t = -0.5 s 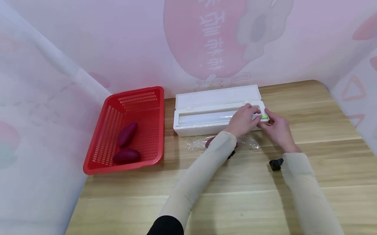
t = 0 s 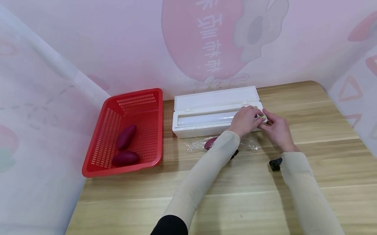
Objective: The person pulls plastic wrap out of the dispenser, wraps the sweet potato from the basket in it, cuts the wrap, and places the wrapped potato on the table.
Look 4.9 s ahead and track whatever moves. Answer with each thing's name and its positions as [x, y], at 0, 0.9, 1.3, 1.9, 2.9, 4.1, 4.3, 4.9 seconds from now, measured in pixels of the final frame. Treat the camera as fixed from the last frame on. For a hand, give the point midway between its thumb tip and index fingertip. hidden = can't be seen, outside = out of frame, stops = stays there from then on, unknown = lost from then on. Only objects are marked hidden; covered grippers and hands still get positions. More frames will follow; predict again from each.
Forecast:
green slide cutter: [263, 117] [262, 119] [262, 119] [262, 119] [252, 119] [244, 119] [243, 119] [233, 121]
left hand: [255, 118] [252, 118] [251, 118] [251, 119] [243, 120] [236, 121] [235, 121] [225, 121]

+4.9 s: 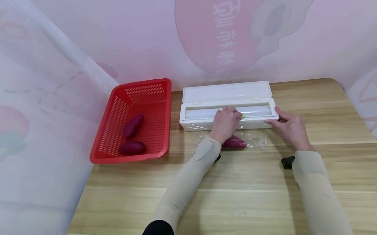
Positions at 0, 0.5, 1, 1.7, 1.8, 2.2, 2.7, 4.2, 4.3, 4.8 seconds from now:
green slide cutter: [243, 117] [242, 116] [240, 117] [233, 117] [232, 117] hidden hidden hidden hidden hidden
left hand: [235, 117] [240, 115] [237, 116] [229, 117] [228, 117] [222, 117] [209, 117] [188, 116] [187, 116] [184, 116]

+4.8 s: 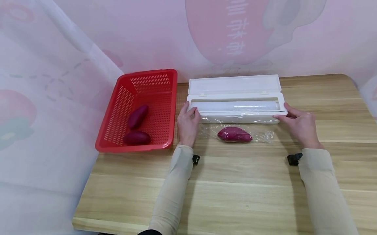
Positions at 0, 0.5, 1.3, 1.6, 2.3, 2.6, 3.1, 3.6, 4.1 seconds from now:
left hand: [189, 109] [186, 109] [194, 116] [195, 120] [207, 126] [219, 133] [227, 141] [226, 137] [228, 136]
right hand: [271, 110] [271, 110] [271, 111] [269, 115] [253, 123] [242, 128] [231, 137] [228, 143] [231, 141]

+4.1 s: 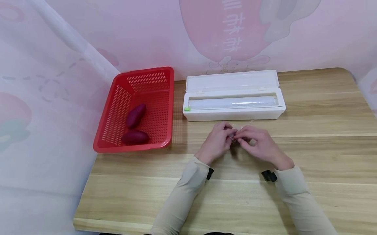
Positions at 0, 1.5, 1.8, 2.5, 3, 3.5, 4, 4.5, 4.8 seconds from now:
left hand: [226, 134] [223, 128] [222, 130] [223, 135] [223, 133] [222, 132] [221, 132] [205, 119] [193, 109]
right hand: [230, 138] [231, 131] [230, 130] [227, 135] [222, 136] [222, 137] [223, 136] [224, 137] [230, 136]

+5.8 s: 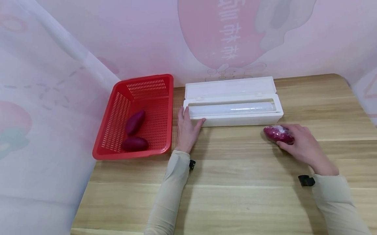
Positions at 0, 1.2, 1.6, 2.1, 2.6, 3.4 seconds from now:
purple sweet potato: [279, 134] [307, 128] [306, 129] hidden hidden hidden
clear plastic wrap sheet: [280, 133] [308, 126] [308, 127] [315, 120] stops
right hand: [270, 134] [301, 124] [303, 118] [270, 112] [257, 113] [257, 113]

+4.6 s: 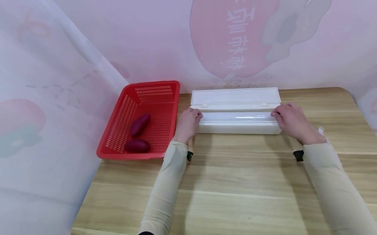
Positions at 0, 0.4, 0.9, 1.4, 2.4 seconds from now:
clear plastic wrap sheet: [237, 117] [238, 116] [238, 114] [239, 110] [242, 107]
left hand: [194, 116] [195, 113] [193, 109] [192, 105] [191, 100]
right hand: [264, 116] [266, 113] [270, 107] [275, 102] [282, 96]

